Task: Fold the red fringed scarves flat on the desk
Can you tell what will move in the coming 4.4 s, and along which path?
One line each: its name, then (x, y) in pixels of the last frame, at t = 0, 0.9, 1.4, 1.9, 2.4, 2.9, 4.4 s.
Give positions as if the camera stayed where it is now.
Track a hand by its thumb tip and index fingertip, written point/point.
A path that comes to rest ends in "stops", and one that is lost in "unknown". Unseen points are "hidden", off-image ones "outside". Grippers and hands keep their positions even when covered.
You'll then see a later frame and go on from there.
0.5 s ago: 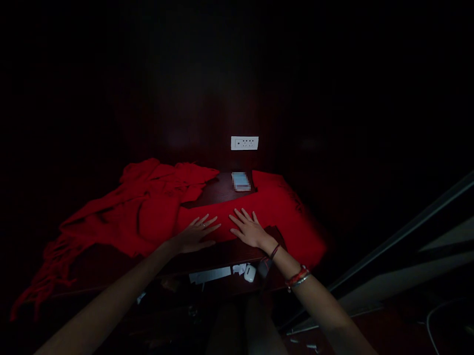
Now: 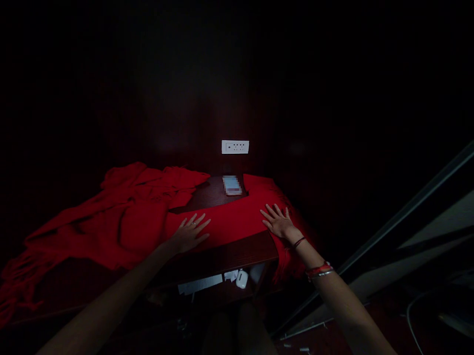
red fringed scarf: (200, 227) (199, 226) (198, 225) (225, 205) (230, 215) (224, 215) (217, 218)
left hand: (207, 236)/(210, 221) (210, 211)/(210, 207) (210, 208)/(212, 204) (254, 172)/(256, 170) (281, 194)/(281, 186) (243, 226)/(252, 224) (245, 228)/(255, 227)
right hand: (263, 221)/(261, 211) (235, 240)/(228, 233) (229, 236)/(226, 236) (280, 204)/(271, 197) (296, 213)/(293, 212) (280, 221)/(276, 213) (279, 222)/(275, 220)

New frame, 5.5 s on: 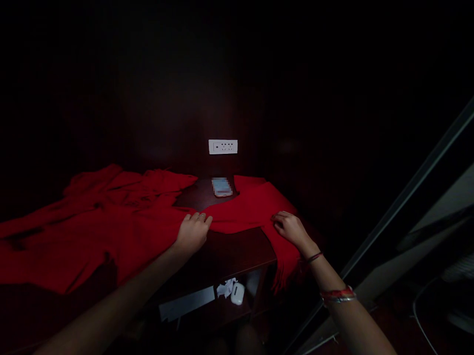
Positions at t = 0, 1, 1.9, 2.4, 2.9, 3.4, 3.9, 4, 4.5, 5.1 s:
red fringed scarf: (201, 217) (184, 225) (188, 218) (191, 219) (191, 220) (193, 221) stops
left hand: (202, 227)/(209, 221) (104, 241)/(111, 230) (219, 230)/(225, 209) (213, 221)/(214, 218) (207, 227)/(209, 222) (212, 229)/(219, 225) (191, 218)/(200, 209) (192, 219)/(202, 209) (194, 225)/(205, 224) (171, 216)/(189, 213)
right hand: (276, 223)/(270, 223) (275, 223)/(272, 221) (274, 222)/(271, 220) (273, 223)/(268, 220) (272, 224)/(268, 222) (270, 224)/(266, 224) (270, 223)/(268, 224) (270, 223)/(268, 223) (246, 225)/(237, 218) (248, 221)/(247, 223)

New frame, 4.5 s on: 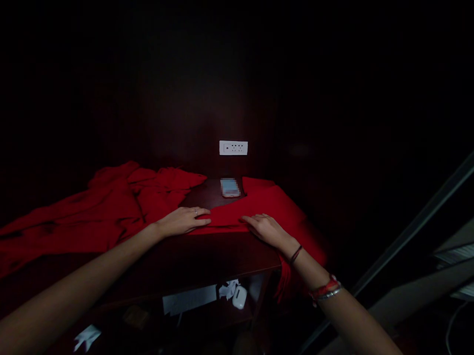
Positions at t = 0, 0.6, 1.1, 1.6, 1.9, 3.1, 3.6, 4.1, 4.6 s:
red fringed scarf: (200, 221) (202, 219) (201, 227) (200, 232) (202, 229) (204, 221) (201, 219) (199, 220) (203, 221)
left hand: (201, 223)/(211, 223) (180, 212)/(197, 210) (175, 244)/(185, 240) (192, 225)/(194, 220) (214, 212)/(210, 210) (248, 232)/(251, 231) (246, 229)/(252, 229) (254, 231)/(258, 230) (250, 231)/(258, 234)
right hand: (252, 227)/(243, 219) (254, 223)/(253, 225) (254, 234)/(253, 235) (281, 217)/(276, 215) (280, 226)/(274, 223) (273, 230)/(269, 228) (276, 231)/(273, 230) (274, 231)/(270, 229) (275, 232)/(274, 233)

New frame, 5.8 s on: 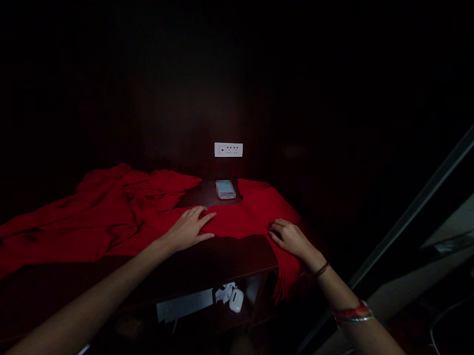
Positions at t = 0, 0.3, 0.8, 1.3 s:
red fringed scarf: (201, 223) (180, 229) (172, 228) (184, 229)
left hand: (212, 235)/(215, 214) (153, 242)/(162, 219) (118, 235)/(133, 230) (167, 227)/(174, 229)
right hand: (271, 232)/(269, 232) (232, 234)/(226, 222) (234, 233)/(229, 228) (233, 235)/(231, 233)

